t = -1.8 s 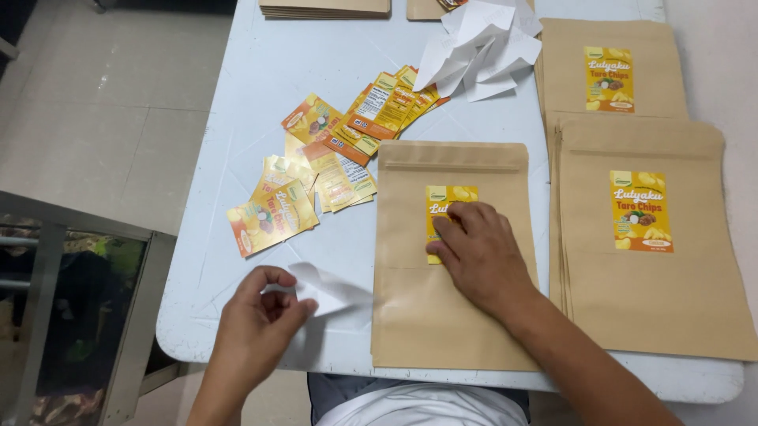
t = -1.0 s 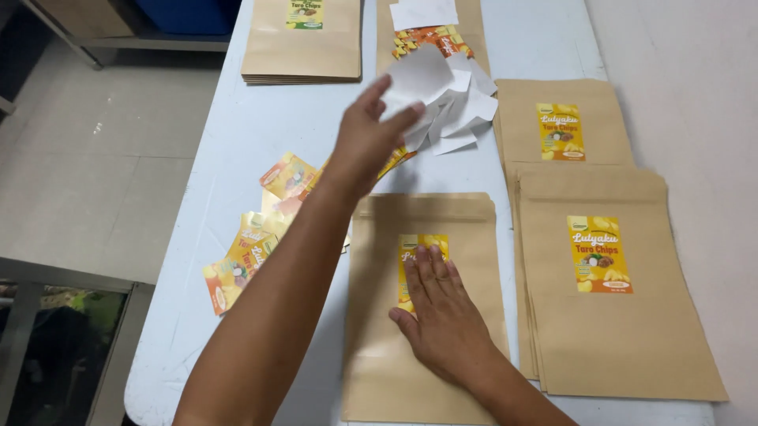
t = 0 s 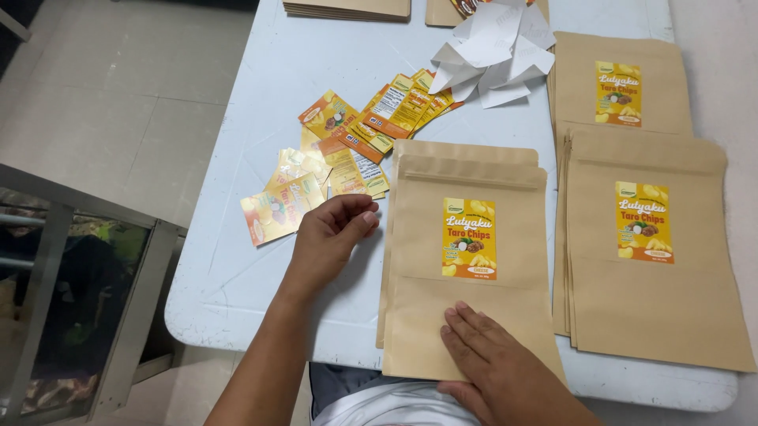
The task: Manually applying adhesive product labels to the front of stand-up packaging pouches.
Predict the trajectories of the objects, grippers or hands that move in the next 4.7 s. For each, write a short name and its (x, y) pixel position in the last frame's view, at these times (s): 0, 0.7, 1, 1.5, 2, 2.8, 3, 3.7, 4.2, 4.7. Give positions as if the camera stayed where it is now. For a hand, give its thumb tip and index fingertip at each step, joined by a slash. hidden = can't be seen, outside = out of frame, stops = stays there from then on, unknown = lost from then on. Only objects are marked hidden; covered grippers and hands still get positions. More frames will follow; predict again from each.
kraft paper pouch: (470, 270) (474, 255) (477, 260) (478, 260) (487, 256) (661, 236) stops
kraft paper pouch: hidden hidden hidden (450, 257) (444, 269) (458, 257) (465, 261) (465, 251) stops
yellow taro chips label: (284, 209) (284, 209) (284, 209) (284, 209) (284, 209) (284, 209) (284, 209) (283, 195) (294, 188) (366, 240)
left hand: (370, 216)/(371, 203) (388, 238)/(407, 240) (414, 276)/(420, 274) (454, 305)/(459, 279) (428, 281)/(434, 278) (399, 264)/(384, 211) (397, 261)/(375, 213) (308, 219)/(277, 168) (293, 218)/(298, 164) (377, 226)/(338, 205)
right hand: (438, 389)/(441, 330) (506, 341)/(492, 315) (446, 363)/(454, 294) (447, 329)/(460, 271) (509, 310)/(490, 283) (606, 256)/(597, 246) (563, 245)/(579, 247) (482, 307)/(496, 275) (479, 308)/(494, 277) (484, 295)/(491, 260)

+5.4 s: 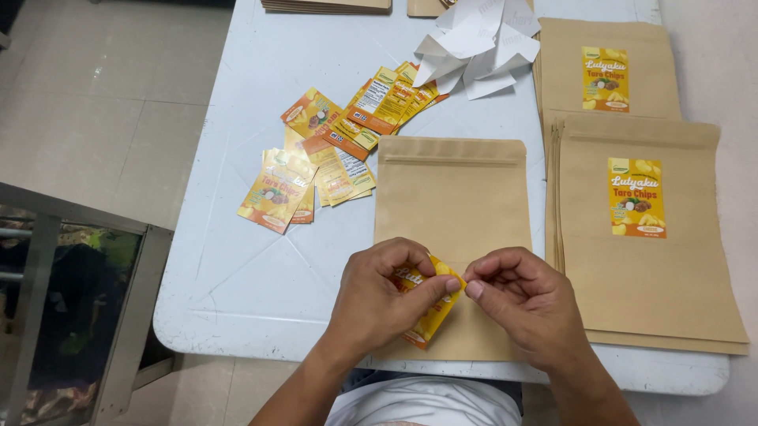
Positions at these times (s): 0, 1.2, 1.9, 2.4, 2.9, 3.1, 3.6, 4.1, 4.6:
yellow taro chips label: (424, 298) (428, 301) (428, 299) (428, 296) (442, 254) (434, 251) stops
left hand: (456, 280)/(430, 283) (458, 279)/(426, 285) (458, 275)/(427, 283) (457, 274)/(427, 284) (446, 261)/(436, 260) (466, 283)/(468, 277) (463, 279)/(462, 282) (449, 287)/(452, 296) (453, 285)/(460, 288)
right hand: (472, 289)/(479, 274) (472, 286)/(490, 281) (471, 284)/(488, 277) (473, 284)/(488, 275) (492, 274)/(521, 261) (487, 278)/(516, 267) (480, 282)/(507, 283) (481, 282)/(511, 271) (472, 283)/(472, 292)

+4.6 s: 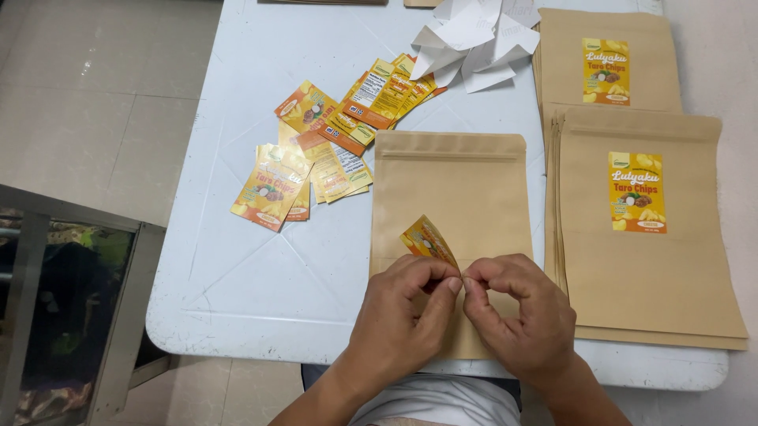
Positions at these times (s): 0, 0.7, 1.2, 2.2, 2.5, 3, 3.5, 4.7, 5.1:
yellow taro chips label: (430, 248) (442, 289) (469, 239) (454, 213) (454, 210) (451, 210) (452, 212) stops
white label backing paper: hidden (444, 265) hidden hidden hidden hidden hidden (327, 287) (395, 83)
left hand: (452, 284)/(459, 286) (433, 271)/(436, 279) (457, 219)/(456, 214) (445, 235)/(436, 212) (446, 233)/(437, 208) (447, 228)/(437, 207) (445, 228)/(435, 204) (308, 290)/(288, 267) (367, 115)/(363, 108)
right hand: (471, 281)/(471, 291) (472, 321)/(433, 281) (474, 239)/(474, 243) (466, 222)/(481, 227) (469, 218)/(482, 225) (466, 220)/(484, 221) (458, 173)/(489, 175) (426, 222)/(434, 199) (408, 259)/(421, 203)

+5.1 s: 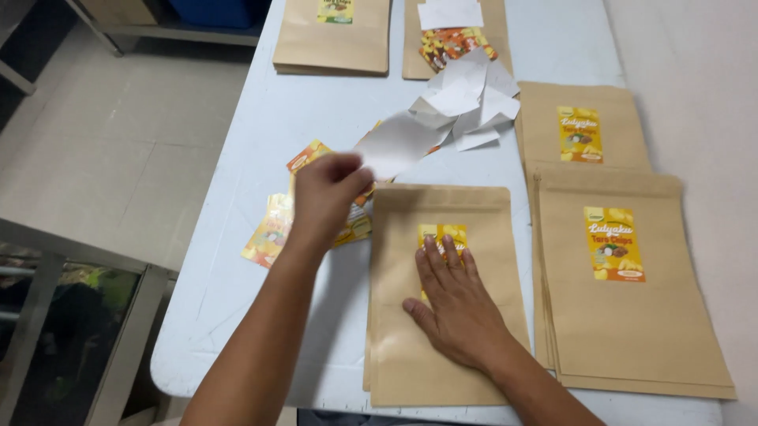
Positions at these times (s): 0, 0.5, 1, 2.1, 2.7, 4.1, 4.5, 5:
kraft paper pouch: (445, 291) (450, 295) (544, 305) (616, 265) stops
yellow taro chips label: (444, 263) (444, 259) hidden (609, 239) stops
white label backing paper: (394, 144) (446, 90) stops
yellow taro chips label: (271, 234) (271, 234) (271, 234) (276, 227) (272, 225) (418, 340) stops
left hand: (370, 174)/(366, 168) (382, 212)/(384, 200) (266, 247)/(268, 241) (297, 255)/(249, 197) (289, 239)/(271, 179) (448, 327)/(417, 334) (448, 326)/(422, 333) (452, 323)/(424, 332)
right hand: (406, 303)/(418, 250) (398, 396)/(411, 325) (621, 339)/(617, 334) (581, 354)/(618, 345) (579, 358)/(606, 324) (461, 335)/(468, 324) (463, 336)/(477, 323) (464, 332)/(478, 325)

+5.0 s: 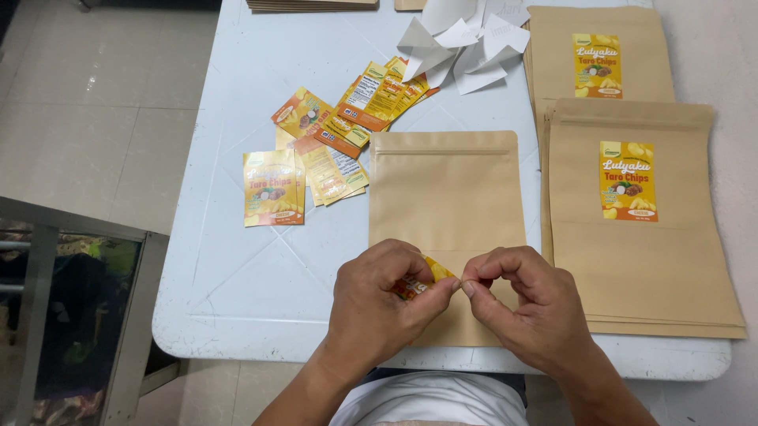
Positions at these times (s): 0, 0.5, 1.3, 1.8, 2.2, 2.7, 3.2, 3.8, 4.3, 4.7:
yellow taro chips label: (422, 292) (423, 290) (426, 277) (425, 278) (431, 250) (442, 244) (433, 249) (450, 277) (463, 242) (448, 218)
left hand: (455, 280)/(425, 290) (453, 273)/(425, 285) (464, 272)/(429, 273) (457, 268)/(423, 276) (455, 264)/(436, 242) (464, 278)/(465, 276) (454, 283)/(449, 290) (451, 277)/(453, 285) (456, 226)/(454, 201) (441, 225)/(420, 190)
right hand: (468, 288)/(482, 280) (469, 285)/(479, 275) (476, 283)/(494, 267) (472, 284)/(483, 269) (486, 276)/(511, 258) (481, 277)/(507, 264) (472, 281)/(489, 279) (450, 331)/(435, 291) (468, 237)/(458, 245) (453, 222)/(465, 223)

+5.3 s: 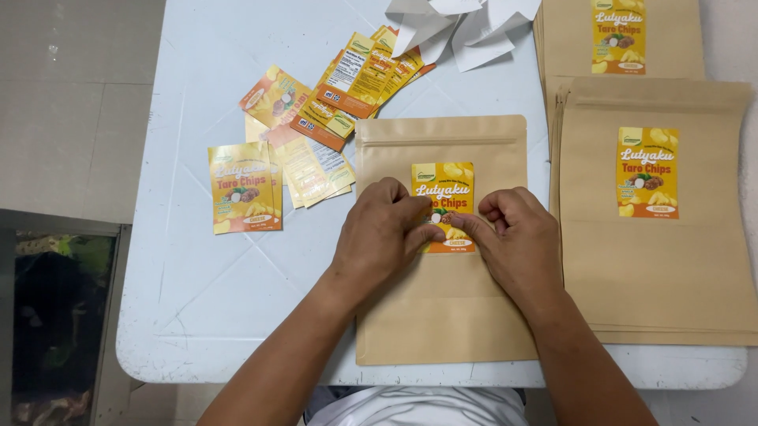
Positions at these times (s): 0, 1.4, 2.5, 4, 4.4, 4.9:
white label backing paper: hidden hidden hidden (387, 68) outside outside
left hand: (437, 225)/(430, 205) (439, 225)/(431, 206) (411, 212)/(387, 163) (369, 116)/(362, 97) (393, 100)/(391, 74) (352, 269)/(339, 225)
right hand: (454, 217)/(481, 213) (453, 215)/(483, 212) (455, 172)/(451, 177) (390, 365)/(409, 287) (411, 366)/(421, 316) (430, 359)/(426, 328)

